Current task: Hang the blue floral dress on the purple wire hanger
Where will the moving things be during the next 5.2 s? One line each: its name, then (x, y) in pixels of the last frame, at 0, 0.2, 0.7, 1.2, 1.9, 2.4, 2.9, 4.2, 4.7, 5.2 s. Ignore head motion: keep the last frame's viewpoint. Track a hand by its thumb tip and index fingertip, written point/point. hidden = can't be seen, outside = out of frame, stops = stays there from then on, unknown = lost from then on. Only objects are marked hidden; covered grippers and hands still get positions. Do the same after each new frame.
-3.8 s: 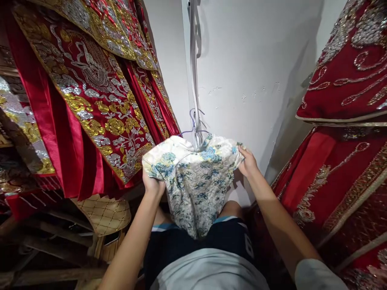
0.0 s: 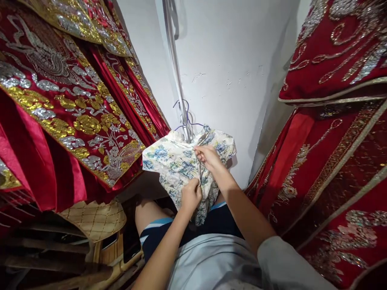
blue floral dress: (187, 168) (185, 167) (191, 174) (197, 171) (207, 204) (201, 192) (169, 184) (189, 178) (203, 172) (198, 172)
left hand: (197, 187)/(199, 189) (202, 188)/(205, 189) (183, 130)/(184, 131) unknown
right hand: (193, 147)/(195, 151) (191, 132)/(193, 135) (191, 141)/(192, 145) (203, 177)/(205, 180) (208, 172)/(204, 184) (215, 148)/(212, 149) (196, 150)/(199, 155) (215, 144)/(221, 126) unknown

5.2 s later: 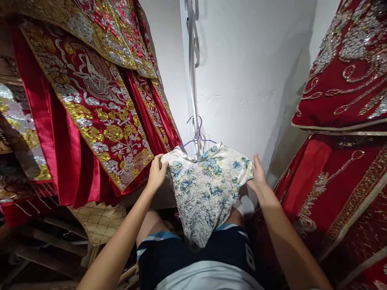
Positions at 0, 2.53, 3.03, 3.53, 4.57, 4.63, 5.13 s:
blue floral dress: (204, 187) (189, 186) (188, 185) (188, 184) (188, 183) (189, 182) (196, 192)
left hand: (167, 160)/(166, 155) (190, 219)/(187, 209) (180, 215)/(176, 207) (189, 215)/(186, 206) (200, 213)/(198, 219) (201, 212)/(198, 218) (194, 151)/(194, 153)
right hand: (243, 154)/(233, 157) (196, 204)/(201, 208) (200, 204)/(205, 209) (195, 211)/(197, 215) (197, 152)/(197, 157) (195, 146)/(194, 151) (194, 151)/(194, 157)

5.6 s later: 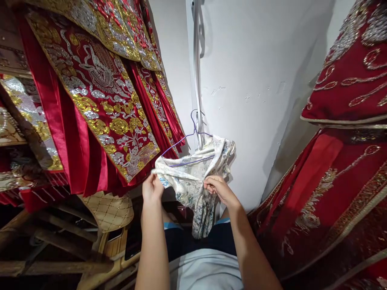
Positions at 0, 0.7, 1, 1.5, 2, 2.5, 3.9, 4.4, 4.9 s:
blue floral dress: (198, 179) (205, 210) (196, 219) (209, 218) (193, 198) (199, 193) (204, 182) (208, 173) (179, 213)
purple wire hanger: (193, 147) (193, 147) (193, 147) (193, 147) (193, 147) (200, 147) (196, 141) (195, 136) (156, 154)
left hand: (155, 167)/(156, 168) (206, 187)/(208, 189) (195, 183)/(198, 180) (178, 228)/(177, 232) (158, 192)/(154, 198) (164, 163)/(167, 166) (170, 144)/(173, 142) (185, 140)/(179, 147) (165, 131)/(168, 145)
right hand: (204, 183)/(205, 190) (207, 180)/(201, 195) (193, 199)/(192, 198) (216, 190)/(219, 188) (207, 159)/(210, 164) (215, 159)/(226, 164) unknown

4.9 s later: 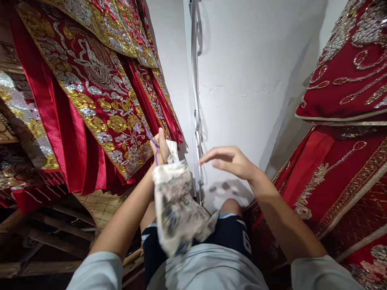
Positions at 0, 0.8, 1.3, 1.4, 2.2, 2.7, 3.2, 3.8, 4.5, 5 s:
blue floral dress: (178, 209) (170, 220) (206, 181) (204, 177) (191, 179) (194, 180) (202, 174) (196, 174) (198, 170) (198, 180)
purple wire hanger: (155, 151) (167, 182) (221, 138) (217, 134) (201, 145) stops
left hand: (163, 128)/(166, 142) (178, 138)/(181, 156) (167, 147)/(183, 147) (154, 156)/(173, 153) (176, 185)/(168, 196) (178, 190)/(173, 186) (200, 196)/(200, 196) (206, 201)/(205, 202) (202, 177)/(202, 175) (188, 133)/(190, 136)
right hand: (213, 162)/(201, 161) (233, 165)/(233, 175) (265, 150)/(263, 153) (258, 145)/(255, 149) (193, 191)/(196, 196) (200, 197)/(202, 202) (200, 197)/(202, 200) (203, 159)/(203, 163) (206, 148)/(203, 150) (203, 157)/(203, 161)

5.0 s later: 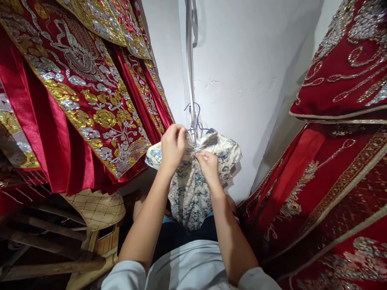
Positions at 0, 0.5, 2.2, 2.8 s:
blue floral dress: (192, 177) (199, 172) (226, 216) (186, 190)
right hand: (198, 154)/(198, 159) (206, 169)/(207, 174) (239, 198)/(231, 194) (207, 152)/(203, 149)

